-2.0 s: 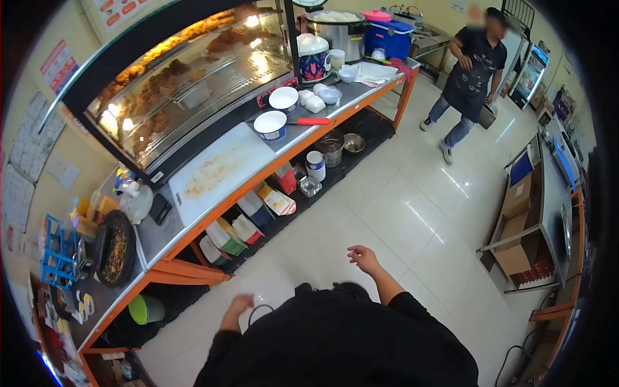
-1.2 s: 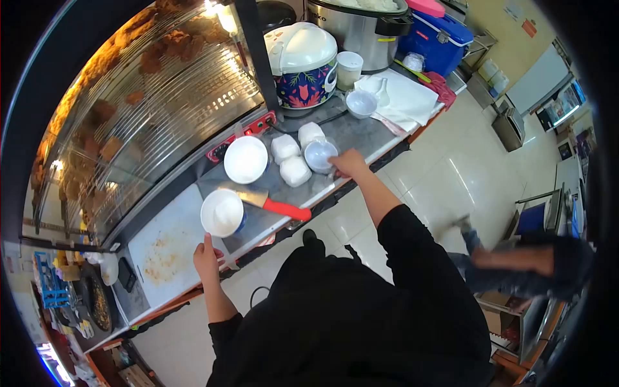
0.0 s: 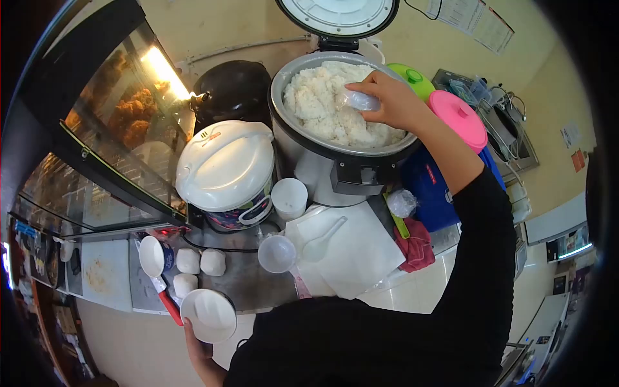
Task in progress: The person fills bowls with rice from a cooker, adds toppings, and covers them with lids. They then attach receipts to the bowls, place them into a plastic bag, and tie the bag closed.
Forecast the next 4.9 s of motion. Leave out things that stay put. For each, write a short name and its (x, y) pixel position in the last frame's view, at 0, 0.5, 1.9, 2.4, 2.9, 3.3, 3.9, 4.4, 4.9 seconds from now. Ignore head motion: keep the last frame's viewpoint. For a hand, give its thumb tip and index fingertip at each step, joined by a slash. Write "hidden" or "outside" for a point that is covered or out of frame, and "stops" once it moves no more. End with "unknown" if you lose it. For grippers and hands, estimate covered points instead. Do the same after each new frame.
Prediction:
white and blue paper bowl: (209, 315) (215, 306) (218, 294) (256, 240) (292, 177) (286, 185) (288, 210) (276, 210) (247, 229)
small plastic-wrapped scoop bowl: (360, 100) (349, 125) (348, 110) (349, 121) (357, 96) (292, 162) (286, 194) (273, 216) (260, 219)
left hand: (182, 318)/(194, 307) (184, 307)/(197, 297) (185, 293)/(199, 285) (204, 234)/(229, 225) (254, 169)/(274, 168) (241, 176)/(276, 174) (247, 208)/(263, 197) (238, 215)/(261, 204) (210, 233)/(238, 218)
right hand: (366, 114)/(350, 89) (352, 132)/(342, 122) (356, 120)/(342, 103) (351, 122)/(341, 115) (367, 73)/(354, 76) (312, 184)/(287, 155) (319, 166)/(276, 159) (300, 200)/(266, 190) (279, 190)/(241, 192)

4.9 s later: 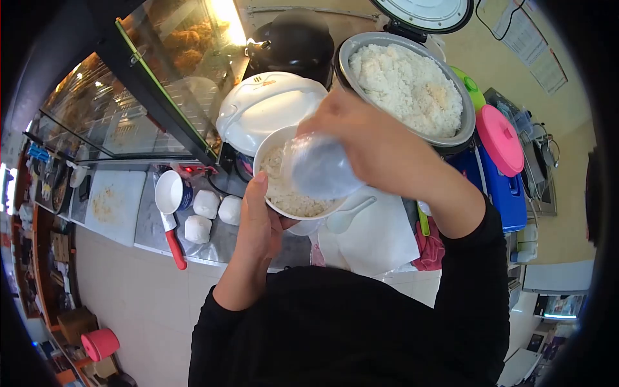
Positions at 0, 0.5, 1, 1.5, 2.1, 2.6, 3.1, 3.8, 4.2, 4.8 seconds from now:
white and blue paper bowl: (298, 176) (277, 215) (261, 256) (267, 253) (273, 238) stops
white and blue paper bowl: (172, 192) (172, 192) (172, 192) (172, 192) (172, 192) (174, 190) (166, 193) (266, 176) (318, 135) (380, 125)
small plastic-wrapped scoop bowl: (322, 166) (282, 205) (391, 104) (424, 71) (399, 89) (397, 96) (419, 90) (394, 99) (412, 92) (420, 66)
left hand: (258, 170)/(286, 165) (259, 205)/(271, 198) (219, 236)/(253, 214) (242, 248)/(249, 247) (171, 221)/(166, 225) (164, 197)/(157, 203) (149, 197)/(156, 195) (218, 162)/(247, 156) (271, 119)/(296, 123) (338, 94)/(366, 112)
right hand: (350, 142)/(312, 132) (305, 185)/(276, 173) (404, 78)/(387, 82) (418, 74)/(428, 56) (402, 104)/(392, 81) (404, 111)/(389, 91) (422, 83)/(413, 78) (398, 109)/(391, 91) (417, 88)/(413, 83) (427, 82)/(421, 56)

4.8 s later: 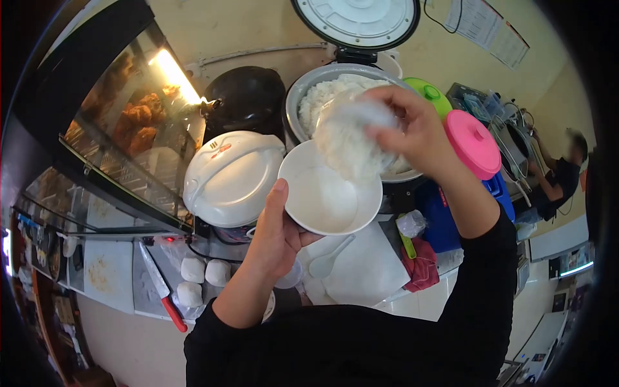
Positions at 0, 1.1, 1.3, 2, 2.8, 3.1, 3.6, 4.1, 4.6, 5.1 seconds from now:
white and blue paper bowl: (330, 189) (301, 213) (298, 212) (286, 214) (316, 201) (313, 224) (305, 224) (239, 255) (185, 339) (193, 346)
small plastic-wrapped scoop bowl: (360, 116) (294, 216) (292, 207) (345, 148) (332, 166) (323, 230) (294, 215) (250, 257) (247, 306) (242, 305)
left hand: (275, 176)/(314, 176) (263, 216)/(281, 212) (250, 215)/(281, 204) (234, 215)/(268, 199) (268, 195)/(301, 183) (267, 225)/(296, 202) (264, 230)/(279, 213) (211, 280)/(207, 251) (172, 354)/(176, 329) (182, 362)/(186, 337)
right hand: (369, 136)/(361, 102) (328, 200)/(293, 183) (325, 176)/(287, 160) (346, 151)/(342, 135) (363, 172)/(340, 138) (347, 202)/(313, 197) (326, 194)/(304, 180) (283, 235)/(256, 214) (257, 294)/(246, 288) (242, 298)/(236, 291)

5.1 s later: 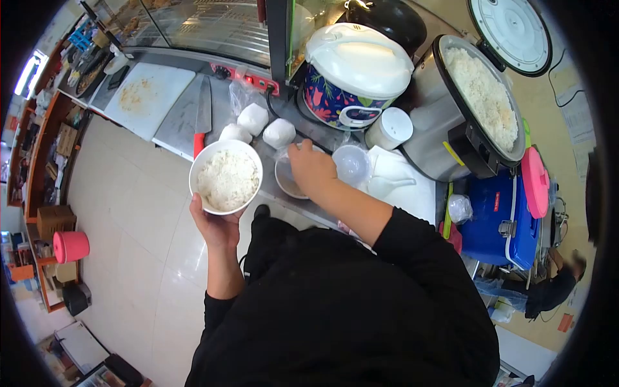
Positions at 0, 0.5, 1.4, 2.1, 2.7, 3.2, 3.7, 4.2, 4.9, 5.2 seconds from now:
white and blue paper bowl: (298, 171) (298, 171) (309, 168) (124, 162) (61, 145) (70, 98) (79, 72) stops
white and blue paper bowl: (225, 177) (232, 179) (185, 197) (83, 217) (57, 194) (41, 153) (48, 117) (64, 85) (69, 80) (69, 80)
small plastic-wrapped scoop bowl: (296, 171) (349, 158) (407, 190) hidden hidden hidden hidden hidden hidden hidden
left hand: (192, 194)/(212, 171) (197, 192)/(222, 169) (155, 211)/(177, 191) (70, 227)/(79, 214) (48, 201)/(55, 194) (34, 159)/(40, 153) (41, 120)/(47, 116) (58, 84)/(62, 85) (65, 86)/(64, 90) (61, 82)/(60, 87)
right hand: (301, 164)/(299, 155) (369, 158)/(359, 142) (328, 178)/(325, 183) (119, 153)/(123, 155) (57, 132)/(59, 131) (65, 97)/(68, 98) (72, 66)/(74, 61) (72, 75)/(74, 75) (68, 84)/(70, 83) (64, 82)/(66, 81)

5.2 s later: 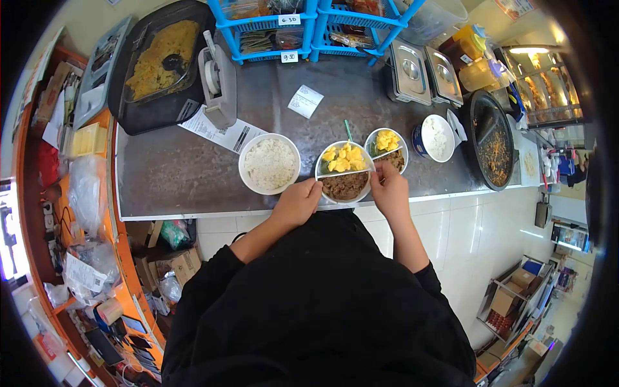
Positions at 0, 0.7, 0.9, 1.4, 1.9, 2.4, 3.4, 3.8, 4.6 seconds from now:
white and blue paper bowl: (434, 138) (434, 138) (434, 138) (434, 138) (434, 138) (434, 138) (434, 138) (429, 142) (405, 142)
divided tray of egg and meat: (344, 172) (272, 162) (278, 160) (288, 161) stops
divided tray of egg and meat: (387, 151) (387, 151) (387, 151) (387, 151) (387, 151) (387, 153) (442, 138) (434, 139) (410, 139)
left hand: (320, 183)/(315, 199) (246, 177)/(244, 171) (250, 169)/(249, 159) (259, 148)/(260, 145) (248, 141)/(252, 139) (369, 160)/(361, 146) (429, 135)/(426, 123) (431, 119)/(426, 116) (397, 128)/(393, 124)
right hand: (371, 175)/(373, 170) (302, 161)/(305, 153) (306, 153)/(306, 151) (307, 140)/(307, 140) (327, 138)/(320, 138) (410, 151)/(407, 148) (460, 142)/(456, 133) (445, 125)/(439, 126) (429, 128)/(420, 128)

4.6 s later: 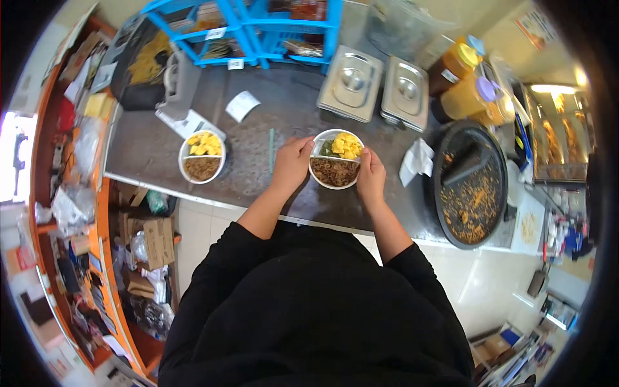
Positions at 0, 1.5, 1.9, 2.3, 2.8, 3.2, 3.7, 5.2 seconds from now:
clear round plastic lid: hidden hidden hidden hidden hidden hidden (51, 124) (101, 153)
left hand: (311, 143)/(312, 138) (85, 188)/(90, 192) (90, 176)/(92, 176) (93, 170)/(94, 168) (94, 170)/(96, 169) (95, 170)/(96, 169) (94, 170)/(96, 169) (97, 163)/(98, 162)
right hand: (366, 150)/(361, 149) (77, 141)/(73, 146) (74, 143)/(72, 143) (81, 149)/(78, 137) (80, 137)/(82, 131) (81, 136)/(83, 128) (52, 115)/(54, 113) (86, 78)/(89, 73)

